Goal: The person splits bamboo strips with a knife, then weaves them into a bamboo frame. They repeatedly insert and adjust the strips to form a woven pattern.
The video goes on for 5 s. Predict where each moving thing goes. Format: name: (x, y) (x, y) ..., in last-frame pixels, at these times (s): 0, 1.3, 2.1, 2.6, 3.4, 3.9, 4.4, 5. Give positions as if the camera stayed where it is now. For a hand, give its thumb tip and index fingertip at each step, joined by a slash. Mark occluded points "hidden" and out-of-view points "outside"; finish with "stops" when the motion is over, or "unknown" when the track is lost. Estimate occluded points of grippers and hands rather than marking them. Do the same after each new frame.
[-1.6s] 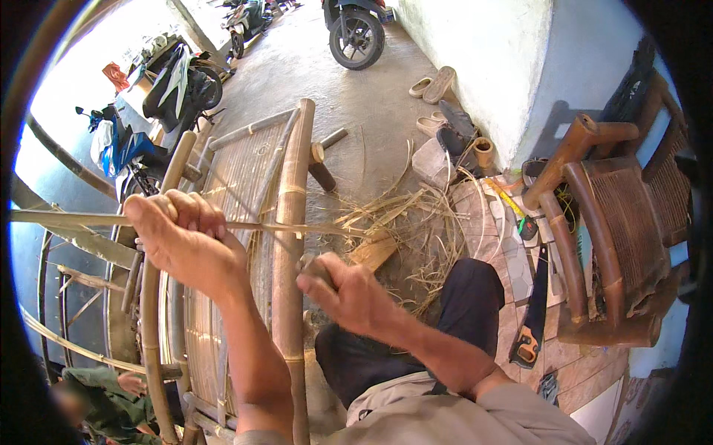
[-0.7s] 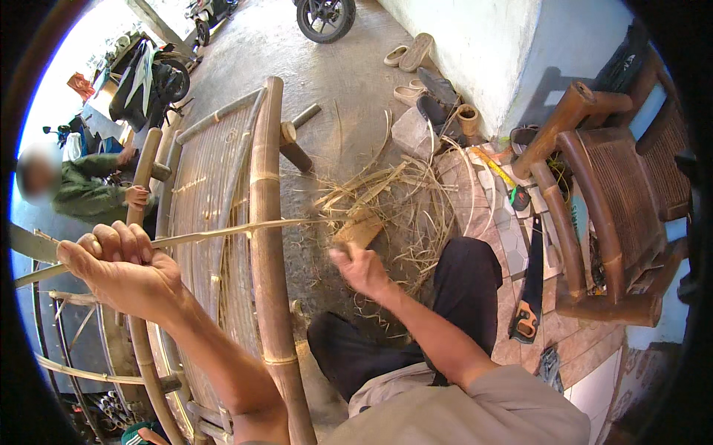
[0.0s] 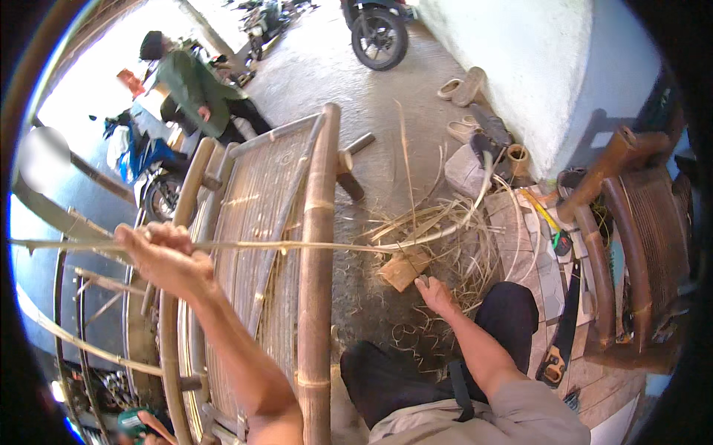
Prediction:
long flat bamboo strip: (217, 245) (197, 268) (252, 261) (246, 260) (241, 281) (257, 296) (249, 300) (262, 288)
long knife with wooden handle: (410, 265) (321, 196) (332, 244) (341, 254) (335, 259) (303, 283) (347, 270) (292, 288)
left hand: (114, 228)/(150, 248) (161, 222)/(209, 248) (177, 215)/(215, 221) (161, 223)/(191, 202) (143, 248)/(171, 233) (120, 271)/(157, 266) (115, 276)/(144, 288) (103, 263)/(117, 249)
right hand: (419, 282)/(428, 288) (381, 326)/(378, 307) (351, 298)/(360, 289) (355, 296)/(372, 296) (350, 287)/(365, 290) (344, 332)/(358, 322) (354, 306)/(371, 301) (356, 310)/(368, 303)

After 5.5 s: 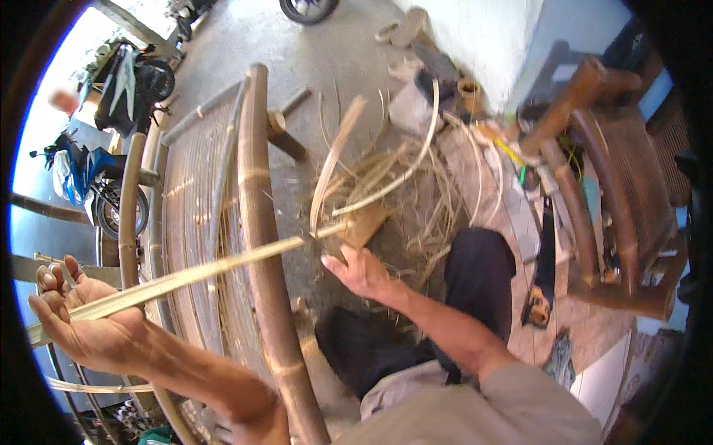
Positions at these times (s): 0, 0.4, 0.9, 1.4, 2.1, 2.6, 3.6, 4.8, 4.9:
long flat bamboo strip: (178, 279) (191, 260) (192, 261) (197, 269) (198, 275) (196, 274) (155, 287) (170, 288) (174, 281)
long knife with wooden handle: (312, 241) (280, 257) (337, 235) (348, 254) (362, 243) (357, 244) (378, 270) (344, 239) (338, 243)
left hand: (39, 298)/(47, 290) (30, 277)/(30, 255) (34, 272)/(37, 258) (40, 292)/(37, 274) (45, 303)/(49, 289) (47, 305)/(50, 292) (55, 311)/(83, 298) (61, 320)/(97, 321) (60, 315)/(94, 314)
right hand: (323, 262)/(344, 261) (323, 286)/(330, 273) (344, 262)/(361, 261) (350, 268)/(362, 265) (364, 260)/(381, 265) (362, 265)/(374, 269) (386, 289)/(385, 301) (352, 257)/(370, 260) (351, 261)/(367, 263)

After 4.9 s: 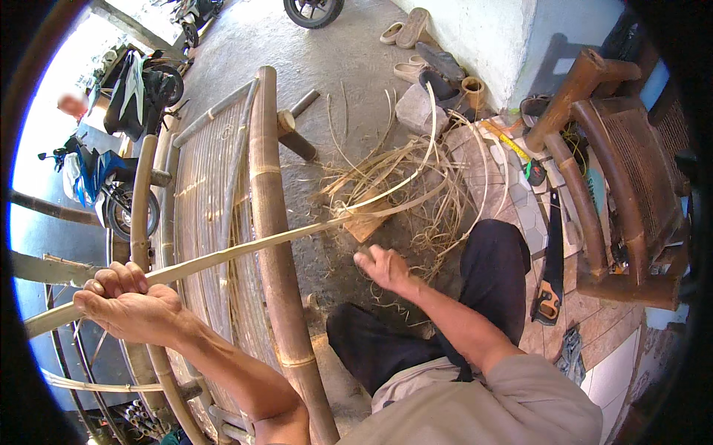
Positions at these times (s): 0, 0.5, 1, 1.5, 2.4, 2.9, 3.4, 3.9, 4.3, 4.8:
long flat bamboo strip: (187, 267) (182, 271) (174, 274) (181, 267) (179, 277) (183, 262) (170, 269) (179, 279) (192, 297) (279, 278)
long knife with wooden handle: (348, 239) (376, 236) (368, 237) (395, 268) (291, 269) (332, 240) (352, 234) (380, 230) (389, 232) (349, 212)
left hand: (70, 296)/(106, 297) (76, 302)/(111, 296) (79, 316)/(108, 278) (83, 295)/(111, 271) (80, 307)/(122, 294) (77, 288)/(116, 284) (82, 289)/(118, 285) (88, 302)/(121, 294) (78, 364)/(98, 359) (196, 363)/(202, 354)
right hand: (361, 256)/(376, 259) (383, 253)/(393, 264) (381, 255)/(396, 258) (398, 268)/(392, 286) (323, 305)/(335, 293) (352, 265)/(370, 262) (375, 256)/(387, 254) (385, 248)/(397, 243) (396, 245)/(412, 260) (365, 218)/(357, 241)

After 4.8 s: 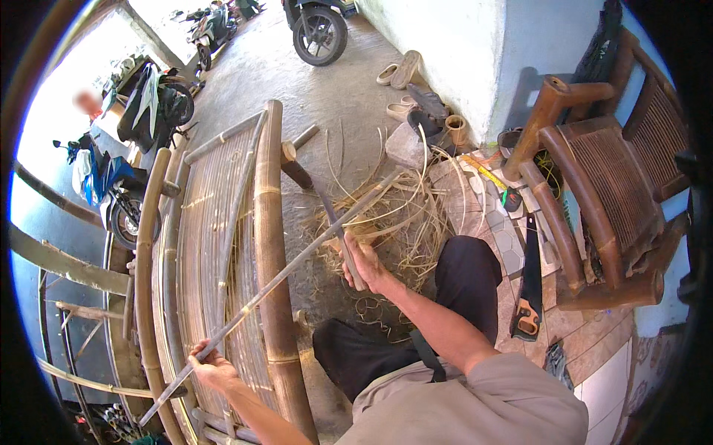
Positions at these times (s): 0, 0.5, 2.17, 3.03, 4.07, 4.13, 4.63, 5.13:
long flat bamboo strip: (273, 284) (307, 274) (182, 182) (225, 249) (227, 233) (228, 233) (225, 233) (206, 237)
long knife with wooden handle: (338, 230) (344, 227) (382, 267) (271, 239) (301, 253) (288, 253) (350, 248) (370, 250)
left hand: (187, 357)/(193, 349) (285, 307)/(272, 298) (69, 93)/(84, 103) (129, 271)/(176, 261) (119, 234)/(156, 246) (119, 232)/(156, 244) (119, 225)/(150, 236) (119, 247)/(150, 231)
right hand: (350, 235)/(344, 257) (356, 232)/(353, 256) (386, 283)/(389, 283) (293, 274)/(303, 269) (325, 266)/(335, 265) (326, 266)/(336, 265) (364, 262)/(374, 262) (376, 268)/(382, 279)

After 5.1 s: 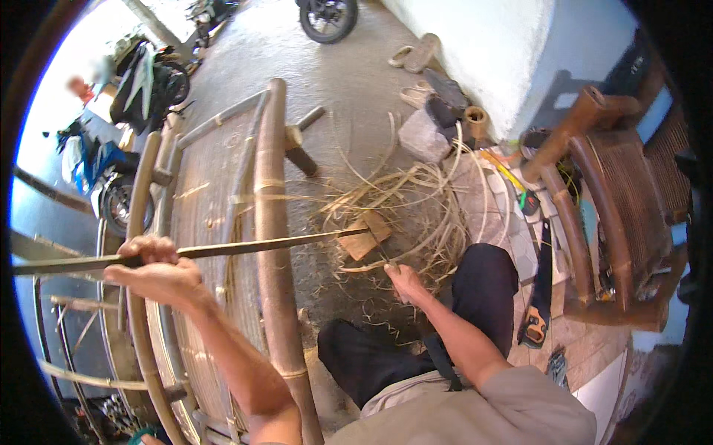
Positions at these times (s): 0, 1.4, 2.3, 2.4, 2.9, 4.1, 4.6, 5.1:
long flat bamboo strip: (200, 251) (215, 247) (177, 259) (174, 258) (193, 279) (203, 268) (121, 297) (186, 283)
long knife with wooden handle: (380, 247) (342, 242) (369, 246) (366, 244) (217, 257) (250, 255) (364, 255) (250, 261)
left hand: (99, 273)/(133, 248) (105, 267)/(150, 262) (109, 265)/(143, 252) (109, 264)/(141, 250) (88, 299)/(144, 292) (117, 250)/(167, 260) (130, 270)/(175, 273) (159, 262)/(189, 242)
right hand: (386, 267)/(391, 279) (347, 264)/(361, 264) (376, 263)/(386, 263) (371, 262)/(383, 257) (273, 309)/(286, 291) (297, 300)/(315, 285) (369, 272)/(384, 270) (297, 304)/(312, 291)

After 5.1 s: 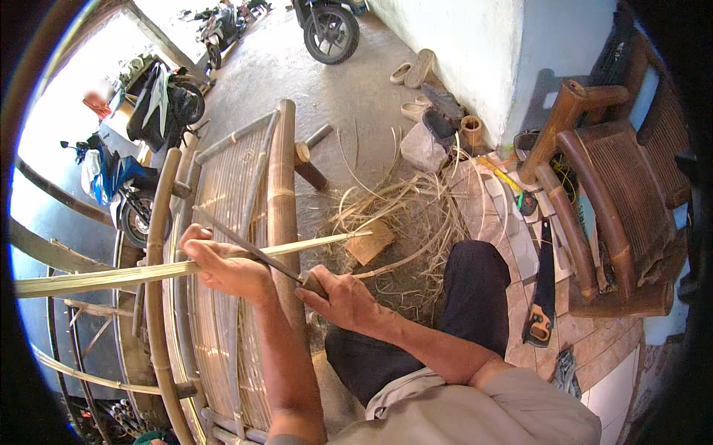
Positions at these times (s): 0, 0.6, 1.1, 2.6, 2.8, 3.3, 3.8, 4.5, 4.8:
long flat bamboo strip: (206, 264) (200, 268) (211, 258) (237, 237) (237, 240) (232, 235) (232, 244) (235, 242) (224, 247)
long knife with wooden handle: (262, 255) (271, 256) (358, 256) (340, 250) (370, 246) (385, 246) (370, 261) (325, 254) (371, 249)
left hand: (184, 244)/(210, 231) (188, 244)/(215, 257) (175, 246)/(193, 239) (159, 225)/(177, 235) (155, 229)/(176, 238) (156, 233)/(186, 244) (156, 248)/(184, 254) (155, 244)/(187, 249) (155, 254)/(187, 256)
right hand: (301, 293)/(315, 283) (309, 293)/(324, 284) (373, 271)/(391, 277) (361, 258)/(375, 256) (371, 265)/(386, 268) (393, 264)/(404, 276) (378, 268)/(387, 267) (344, 277)/(356, 273) (378, 267)/(392, 268)

